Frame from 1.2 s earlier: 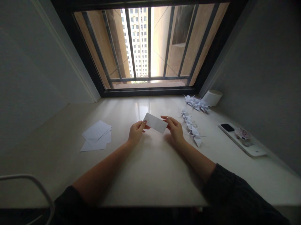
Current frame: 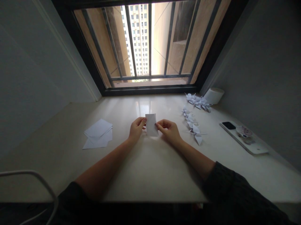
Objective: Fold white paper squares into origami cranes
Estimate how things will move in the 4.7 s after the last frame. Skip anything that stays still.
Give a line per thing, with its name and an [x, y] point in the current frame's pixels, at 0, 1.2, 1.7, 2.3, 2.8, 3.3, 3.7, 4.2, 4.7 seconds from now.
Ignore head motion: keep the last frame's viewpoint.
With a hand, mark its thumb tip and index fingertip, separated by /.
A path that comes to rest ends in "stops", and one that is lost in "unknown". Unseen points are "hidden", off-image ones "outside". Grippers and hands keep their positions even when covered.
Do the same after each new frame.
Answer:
white origami paper sheet: [151, 125] [154, 122] [157, 122] [155, 120] [154, 117] [153, 118] [153, 118] [155, 119] [155, 118]
left hand: [147, 119]/[148, 121] [148, 120]/[151, 118] [149, 124]/[153, 120] [147, 120]/[148, 116] [147, 119]/[148, 121] [147, 119]/[145, 116] [146, 119]/[146, 117] [152, 124]/[152, 123] [151, 122]/[151, 120]
right hand: [157, 124]/[157, 127] [162, 121]/[164, 115] [167, 120]/[165, 116] [161, 121]/[160, 117] [161, 119]/[162, 121] [160, 121]/[164, 116] [161, 120]/[160, 119] [164, 118]/[164, 116] [157, 123]/[157, 124]

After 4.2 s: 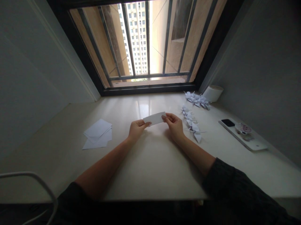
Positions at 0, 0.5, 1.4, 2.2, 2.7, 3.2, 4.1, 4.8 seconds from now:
left hand: [151, 122]/[151, 122] [150, 121]/[150, 119] [150, 121]/[151, 121] [146, 118]/[147, 120] [146, 118]/[147, 120] [151, 123]/[150, 125] [150, 122]/[147, 126] [149, 119]/[151, 122]
right hand: [163, 116]/[163, 115] [156, 121]/[157, 122] [156, 122]/[158, 122] [160, 120]/[156, 122] [155, 124]/[156, 124] [154, 124]/[155, 128] [160, 119]/[161, 124] [162, 117]/[162, 122]

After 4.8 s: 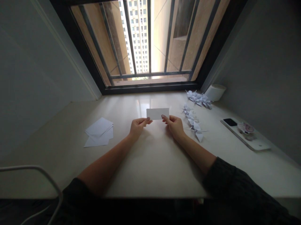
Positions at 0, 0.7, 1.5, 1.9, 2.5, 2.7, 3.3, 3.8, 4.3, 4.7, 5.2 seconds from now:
white origami paper sheet: [158, 114] [157, 115] [158, 117] [157, 117] [152, 114] [156, 115] [157, 114] [156, 121] [154, 117] stops
left hand: [150, 118]/[152, 121] [150, 118]/[146, 110] [152, 121]/[150, 116] [151, 119]/[148, 121] [140, 113]/[142, 115] [149, 118]/[147, 121] [152, 121]/[150, 123] [148, 117]/[146, 118] [147, 116]/[148, 118] [148, 117]/[148, 122] [148, 117]/[149, 117]
right hand: [163, 116]/[163, 121] [162, 117]/[163, 122] [164, 115]/[164, 122] [162, 116]/[163, 113] [160, 118]/[162, 119] [168, 113]/[171, 108] [163, 116]/[164, 108] [165, 113]/[163, 110] [160, 118]/[160, 111] [160, 119]/[161, 111] [158, 120]/[160, 111]

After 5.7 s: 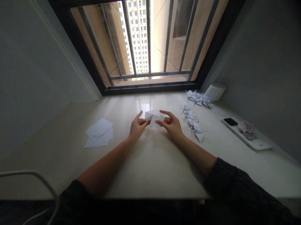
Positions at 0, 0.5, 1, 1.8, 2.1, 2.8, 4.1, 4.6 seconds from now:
white origami paper sheet: [154, 117] [157, 120] [157, 119] [157, 122] [154, 123] [152, 123] [156, 122] [157, 122]
left hand: [151, 121]/[144, 110] [153, 123]/[153, 118] [149, 119]/[151, 120] [151, 120]/[152, 118] [150, 120]/[152, 119] [148, 118]/[150, 119] [152, 122]/[153, 119] [152, 121]/[152, 119]
right hand: [157, 122]/[160, 112] [158, 121]/[160, 112] [156, 123]/[160, 109] [156, 124]/[154, 115] [154, 126]/[152, 117] [154, 125]/[156, 125] [156, 122]/[157, 114] [154, 124]/[155, 120]

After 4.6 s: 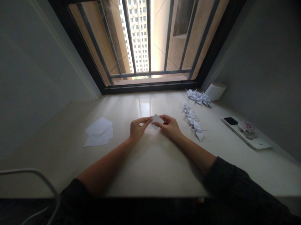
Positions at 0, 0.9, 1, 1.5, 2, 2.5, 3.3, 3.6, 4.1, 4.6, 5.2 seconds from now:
left hand: [152, 120]/[152, 118] [153, 121]/[154, 123] [152, 121]/[154, 124] [153, 121]/[154, 125] [151, 119]/[152, 123] [156, 123]/[155, 127] [153, 122]/[155, 124] [152, 121]/[153, 123] [154, 122]/[154, 126] [155, 124]/[155, 126] [151, 119]/[151, 123]
right hand: [154, 123]/[155, 119] [156, 122]/[156, 118] [156, 123]/[156, 120] [156, 122]/[159, 124] [160, 117]/[157, 122] [163, 115]/[162, 118] [154, 123]/[156, 124] [157, 121]/[156, 124] [159, 118]/[157, 123] [156, 121]/[158, 126] [157, 119]/[160, 125]

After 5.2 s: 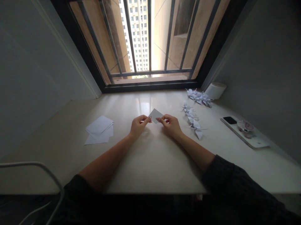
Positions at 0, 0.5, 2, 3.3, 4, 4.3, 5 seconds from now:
left hand: [151, 117]/[151, 122] [150, 118]/[150, 123] [150, 118]/[148, 108] [150, 118]/[150, 117] [151, 118]/[149, 119] stops
right hand: [157, 118]/[160, 124] [159, 117]/[158, 116] stops

